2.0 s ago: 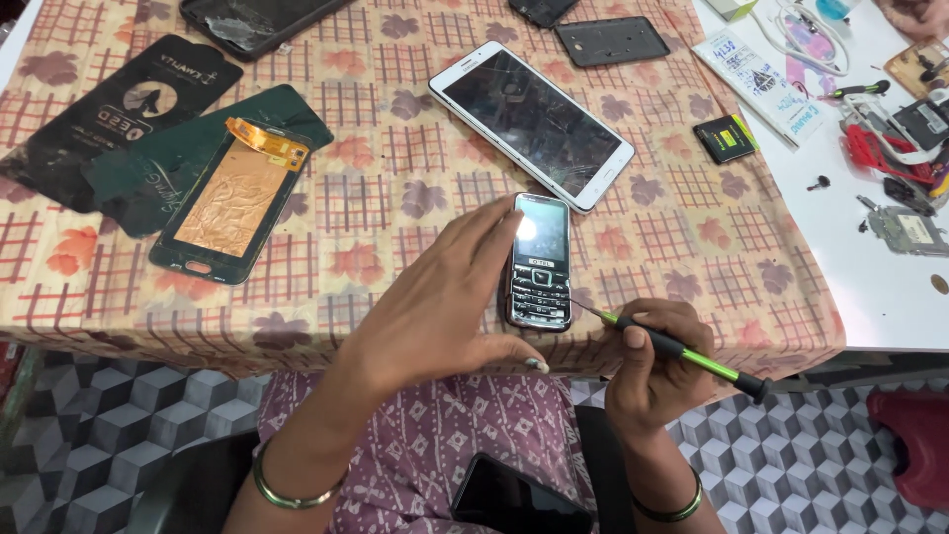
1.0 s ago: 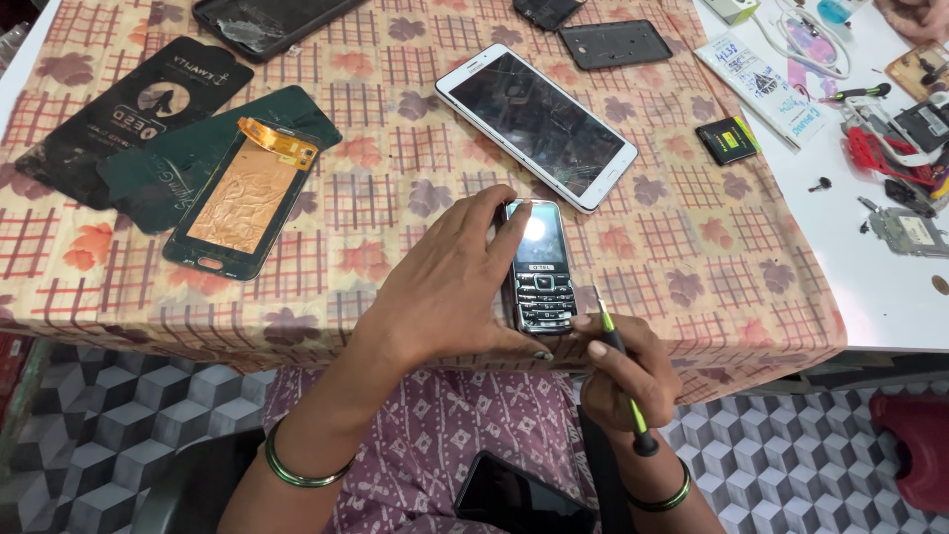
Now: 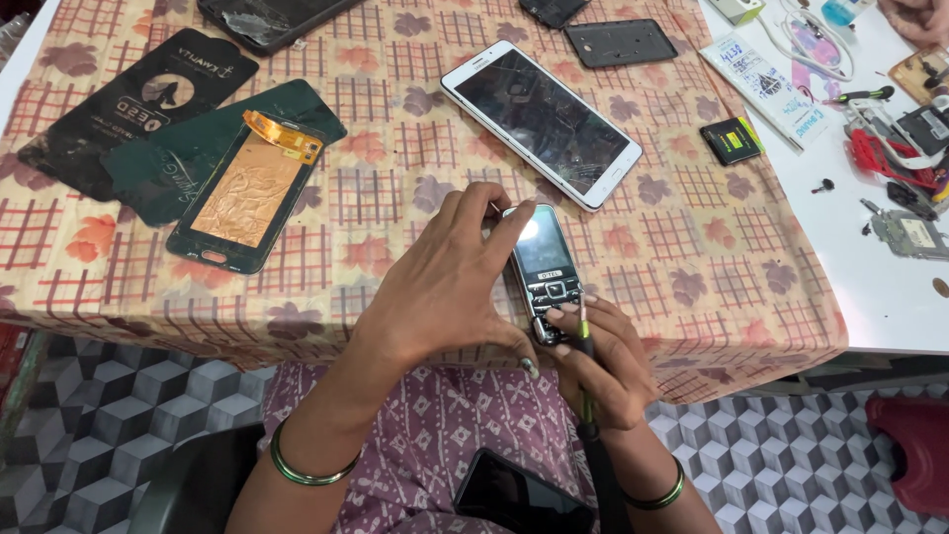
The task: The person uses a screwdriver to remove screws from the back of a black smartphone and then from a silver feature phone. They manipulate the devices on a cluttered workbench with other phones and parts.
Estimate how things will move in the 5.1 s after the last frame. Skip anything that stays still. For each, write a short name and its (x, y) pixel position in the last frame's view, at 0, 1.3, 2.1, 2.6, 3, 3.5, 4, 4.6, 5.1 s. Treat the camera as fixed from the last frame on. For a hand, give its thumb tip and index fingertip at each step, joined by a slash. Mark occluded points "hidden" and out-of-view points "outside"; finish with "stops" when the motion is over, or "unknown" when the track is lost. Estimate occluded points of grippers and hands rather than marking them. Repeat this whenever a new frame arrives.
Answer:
black and silver keypad feature phone: (544, 273) (554, 283) (558, 283) (539, 283) (531, 286) (525, 284) (521, 290) (532, 311) (524, 291)
black and green precision screwdriver: (587, 363) (647, 360) (678, 356) (637, 364) (615, 372) (611, 373) (628, 357) (637, 371) (617, 353)
left hand: (521, 355)/(521, 203) (523, 266)/(533, 263) (533, 282)/(540, 268) (511, 284)/(521, 277) (504, 304)/(510, 292) (551, 314)/(552, 296) (540, 332)/(547, 322) (565, 380)/(569, 369) (553, 353)/(553, 358)
right hand: (539, 339)/(568, 343) (606, 319)/(640, 341) (613, 339)/(678, 341) (583, 331)/(628, 353) (578, 334)/(601, 362) (568, 345)/(593, 364) (583, 328)/(621, 340) (596, 341)/(632, 363) (586, 325)/(610, 336)

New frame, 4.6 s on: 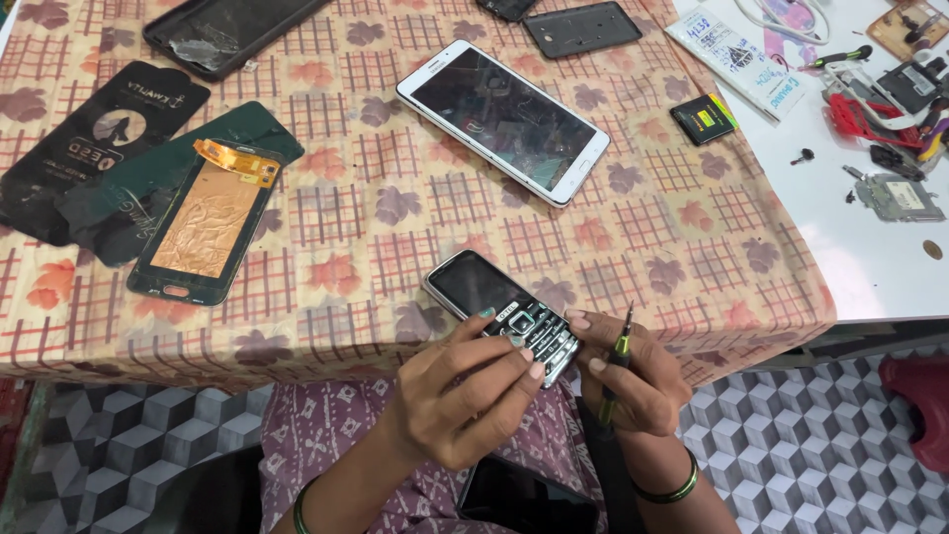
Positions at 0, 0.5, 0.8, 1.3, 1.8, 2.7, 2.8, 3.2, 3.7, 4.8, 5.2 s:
black and silver keypad feature phone: (503, 314) (495, 294) (493, 294) (479, 284) (476, 279) (471, 278) (472, 278) (472, 271) (473, 273) (484, 265) (484, 266)
black and green precision screwdriver: (615, 366) (595, 349) (592, 366) (647, 253) (610, 236) (610, 236) (610, 236) (610, 236) (684, 342) (609, 406) (598, 408)
left hand: (540, 382)/(540, 371) (528, 355)/(528, 360) (528, 356)/(527, 359) (514, 349)/(520, 344) (490, 335)/(497, 322) (492, 340)/(492, 319) (493, 341)/(492, 319) (497, 341)/(489, 314) (494, 307)/(412, 217) (508, 321)/(435, 199) (508, 326)/(441, 200)
right hand: (572, 339)/(609, 359) (562, 322)/(586, 333) (567, 325)/(581, 340) (654, 257)/(649, 223) (570, 313)/(562, 308) (552, 330)/(532, 303) (559, 335)/(536, 306) (642, 262)/(605, 229) (669, 335)/(704, 337) (570, 376)/(578, 358) (562, 379)/(580, 366)

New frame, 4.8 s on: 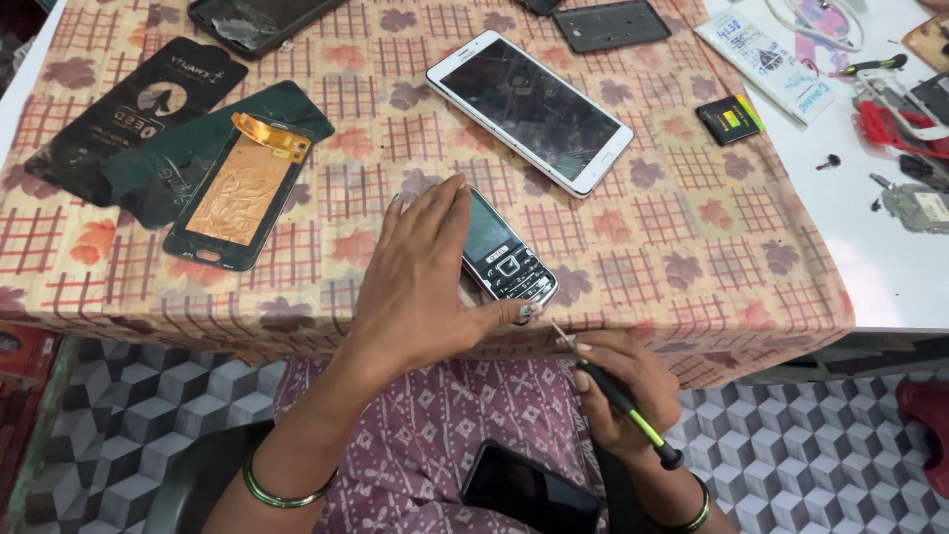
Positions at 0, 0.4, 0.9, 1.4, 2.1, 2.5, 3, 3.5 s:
black and silver keypad feature phone: (500, 252) (500, 253) (495, 257) (516, 258) (512, 243) (512, 233) stops
black and green precision screwdriver: (617, 396) (606, 397) (595, 374) (611, 349) (671, 366) (630, 360) (623, 344) (623, 347)
left hand: (520, 308)/(455, 186) (521, 313)/(461, 187) (513, 337)/(529, 265) (552, 325)/(552, 264) (550, 292)/(553, 281) (527, 262)/(540, 255) (507, 254)/(566, 242) (512, 259)/(557, 244)
right hand: (579, 364)/(588, 347) (571, 367)/(589, 354) (561, 335)/(569, 334) (572, 304)/(590, 311) (684, 374)/(659, 313) (599, 329)/(619, 318) (607, 324)/(619, 300) (608, 327)/(615, 300)

